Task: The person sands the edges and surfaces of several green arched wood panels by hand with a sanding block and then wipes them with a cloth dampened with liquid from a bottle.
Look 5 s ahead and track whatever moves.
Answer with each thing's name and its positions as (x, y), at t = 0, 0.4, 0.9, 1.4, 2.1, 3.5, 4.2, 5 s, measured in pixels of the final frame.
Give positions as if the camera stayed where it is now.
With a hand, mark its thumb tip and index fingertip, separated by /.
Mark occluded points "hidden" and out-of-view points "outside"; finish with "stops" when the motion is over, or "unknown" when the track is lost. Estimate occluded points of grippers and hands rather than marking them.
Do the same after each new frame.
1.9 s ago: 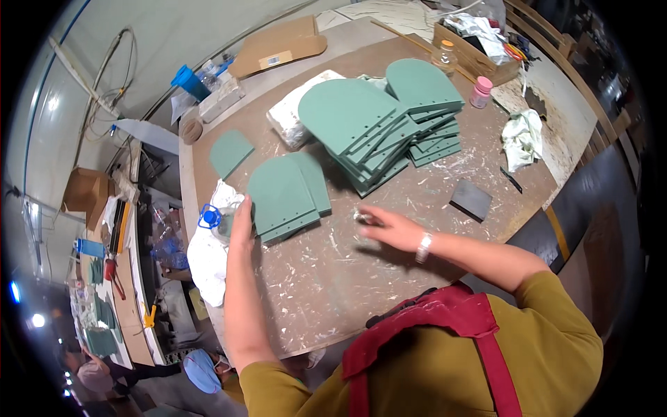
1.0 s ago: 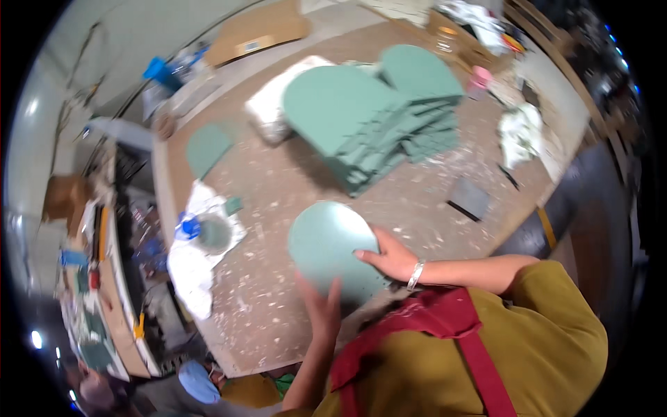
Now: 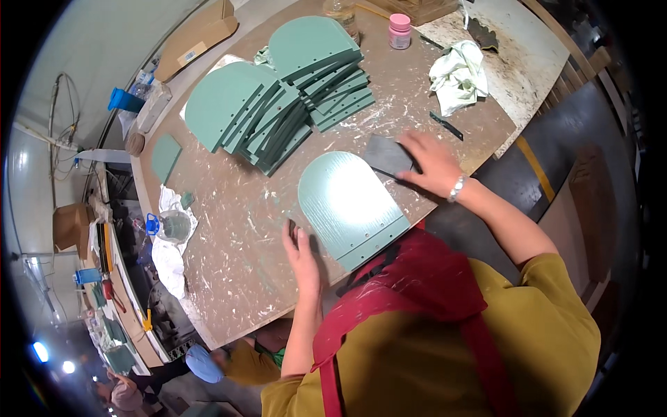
gray sanding block: (388, 155) (468, 78) (490, 87) stops
white green-stained cloth: (459, 76) (459, 76) (459, 76) (459, 76) (459, 76) (459, 76) (461, 75) (473, 102)
small pink jar: (400, 31) (400, 31) (400, 31) (400, 31) (400, 31) (378, 16) (384, 5) (384, 5)
left hand: (300, 231)/(288, 221) (283, 248)/(287, 238) (233, 222)/(248, 196) (351, 265)/(289, 243) (326, 276)/(293, 255) (346, 197)/(342, 187) (342, 91)/(338, 80) (339, 9)/outside
right hand: (402, 172)/(403, 138) (472, 103)/(481, 82) (494, 73)/(497, 66) (395, 132)/(378, 115) (391, 139)/(371, 99) (379, 15)/(362, 9) (465, 69)/(467, 65) (483, 121)/(482, 93)

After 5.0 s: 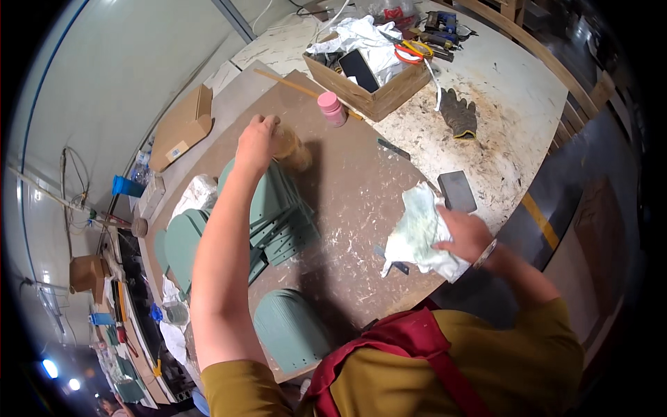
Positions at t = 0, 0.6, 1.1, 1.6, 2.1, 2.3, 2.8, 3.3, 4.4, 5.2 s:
green arched wood panel: (289, 329) (289, 329) (289, 329) (289, 329) (289, 329) (289, 329) (289, 329) (289, 329) (289, 329) (302, 333)
white green-stained cloth: (422, 231) (423, 201) (325, 281) (407, 228) (396, 258) (400, 252) (392, 258) (398, 254) (423, 238) (292, 292)
clear bottle with orange cap: (289, 147) (344, 259) (353, 252) (362, 245) (338, 265) (330, 260) (318, 249) (325, 262) (346, 169) (344, 185)
left hand: (277, 138)/(276, 121) (331, 256)/(315, 217) (358, 285)/(340, 256) (361, 269)/(336, 234) (345, 267)/(349, 240) (333, 261)/(339, 237) (321, 247)/(330, 224) (326, 255)/(337, 234) (357, 178)/(335, 160) (281, 293)/(280, 287)
right hand: (437, 245)/(441, 211) (441, 194)/(453, 181) (340, 296)/(318, 262) (411, 204)/(400, 192) (403, 233)/(391, 223) (412, 225)/(397, 220) (405, 228)/(389, 226) (408, 225)/(391, 225) (442, 212)/(417, 206) (308, 304)/(290, 295)

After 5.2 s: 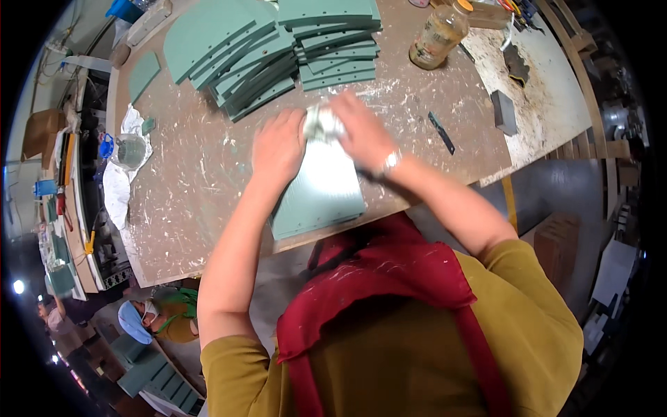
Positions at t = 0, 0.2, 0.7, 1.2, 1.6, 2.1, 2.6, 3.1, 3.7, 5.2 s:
green arched wood panel: (319, 182) (301, 187) (294, 179) (299, 181) (296, 187) (297, 184) (288, 207) (300, 190) (295, 188) (295, 179)
white green-stained cloth: (324, 123) (352, 202) (348, 130) (280, 126) (281, 157) (268, 142) (313, 106) (295, 118) (342, 186) (334, 183)
left hand: (305, 123)/(301, 118) (307, 120)/(303, 117) (353, 210)/(355, 178) (360, 213)/(364, 180) (347, 210)/(358, 180) (344, 214)/(354, 192) (259, 160)/(256, 145) (267, 135)/(268, 130) (267, 137)/(271, 129) (292, 131)/(287, 120)
right hand: (337, 147)/(322, 126) (359, 200)/(343, 183) (346, 119)/(349, 99) (289, 139)/(269, 135) (293, 164)/(269, 167) (281, 164)/(261, 169) (313, 101)/(299, 90) (306, 130)/(296, 117) (341, 190)/(320, 185) (347, 199)/(325, 192)

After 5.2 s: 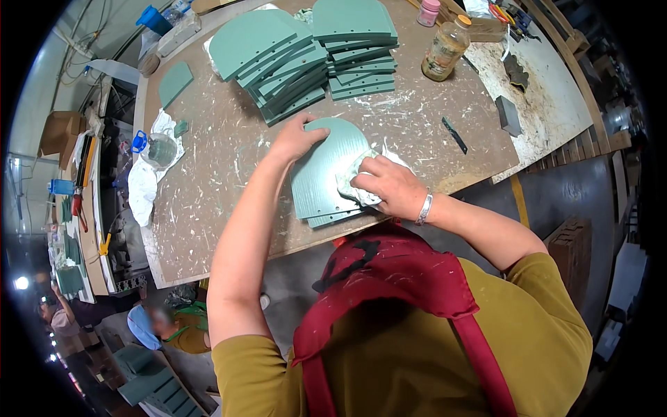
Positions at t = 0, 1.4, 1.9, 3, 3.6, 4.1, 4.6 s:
green arched wood panel: (331, 170) (339, 170) (338, 171) (344, 169) (343, 170) (324, 159) (221, 179)
white green-stained cloth: (365, 177) (352, 136) (389, 211) (319, 215) (403, 227) (414, 192) (365, 128)
left hand: (326, 134)/(319, 125) (319, 120)/(320, 122) (321, 122)/(322, 121) (331, 121)/(324, 117) (279, 118)/(289, 117) (291, 132)/(293, 127) (235, 125)/(253, 119)
right hand: (376, 193)/(358, 184) (337, 130)/(339, 119) (383, 205)/(379, 196) (332, 220)/(318, 213) (399, 222)/(395, 214) (413, 179)/(416, 171) (373, 137)/(371, 113)

